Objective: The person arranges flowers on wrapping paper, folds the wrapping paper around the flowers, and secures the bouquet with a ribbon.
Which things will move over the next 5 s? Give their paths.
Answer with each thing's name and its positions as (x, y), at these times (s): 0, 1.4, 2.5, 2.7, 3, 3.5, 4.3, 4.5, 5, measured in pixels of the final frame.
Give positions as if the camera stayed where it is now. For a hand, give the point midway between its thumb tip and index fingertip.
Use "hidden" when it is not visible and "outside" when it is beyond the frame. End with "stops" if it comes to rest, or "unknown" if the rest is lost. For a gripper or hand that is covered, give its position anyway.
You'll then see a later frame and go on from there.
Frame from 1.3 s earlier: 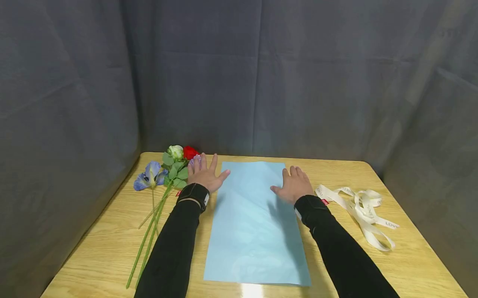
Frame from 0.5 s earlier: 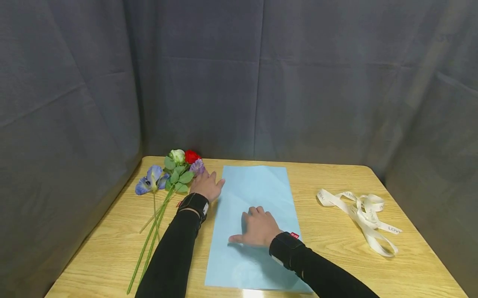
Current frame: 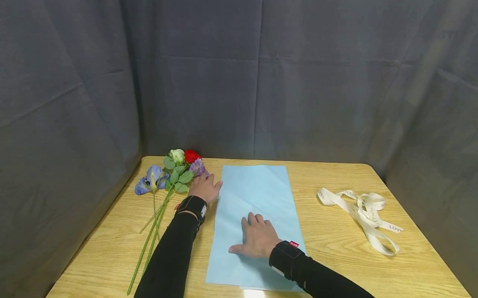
light blue wrapping paper: (257, 219) (265, 218) (281, 216) (284, 215) (288, 218) (285, 220) (276, 218) (273, 218) (268, 219)
left hand: (219, 176) (221, 183) (228, 200) (228, 200) (228, 201) (230, 203) stops
right hand: (237, 228) (265, 190) unknown

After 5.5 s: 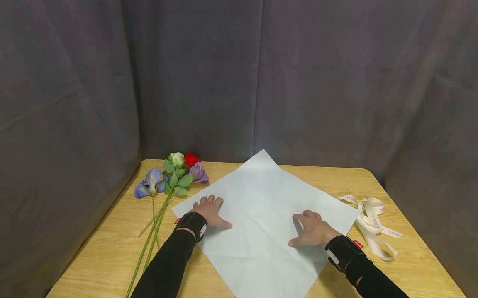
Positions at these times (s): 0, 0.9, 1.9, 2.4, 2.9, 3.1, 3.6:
purple iris flower: (197, 175) (197, 175) (197, 175) (197, 175) (206, 163) (212, 155) (232, 147)
left hand: (228, 208) (231, 208) (175, 198) (170, 206) (183, 195) (189, 189) (213, 179)

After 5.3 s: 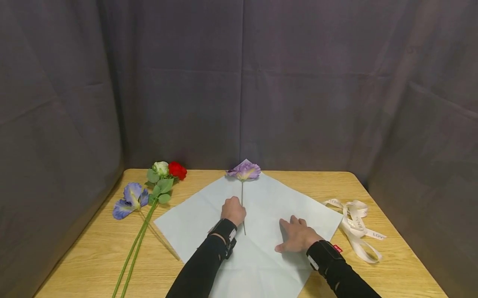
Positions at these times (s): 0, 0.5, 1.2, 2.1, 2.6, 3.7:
blue iris flower: (134, 204) (134, 204) (134, 204) (134, 201) (134, 201) (172, 164)
left hand: (242, 204) (245, 205) (206, 197) (151, 217) (155, 220) (176, 189)

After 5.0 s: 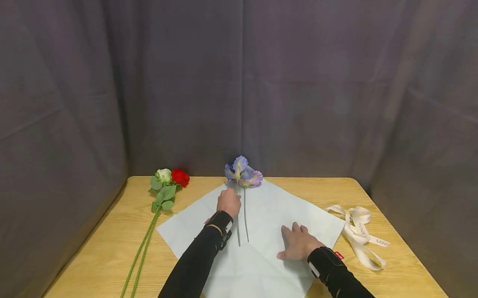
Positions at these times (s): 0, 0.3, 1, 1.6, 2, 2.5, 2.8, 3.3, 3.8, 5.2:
red rose: (168, 193) (168, 193) (168, 193) (168, 193) (168, 193) (168, 193) (168, 193) (168, 193) (168, 193) (207, 181)
left hand: (240, 193) (240, 201) (236, 204) (239, 205) (242, 207) (233, 202) (202, 201) (166, 205) (154, 221) (195, 207)

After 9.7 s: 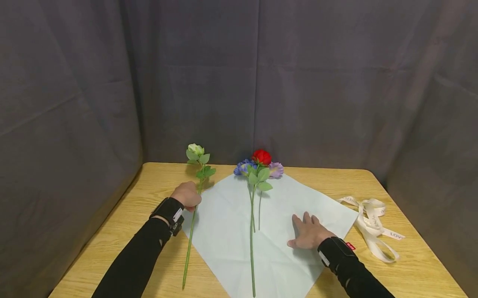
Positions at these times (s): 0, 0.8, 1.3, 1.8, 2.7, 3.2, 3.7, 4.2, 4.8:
white rose: (201, 169) (246, 162) (252, 166) (251, 171) stops
left hand: (199, 196) (240, 200) (252, 204) (252, 211) (240, 219) (239, 252) (241, 259) (239, 263) (246, 280)
right hand: (290, 225) (290, 225) (290, 225) (289, 225) (289, 225) (280, 253) (279, 271) (272, 275) (274, 285)

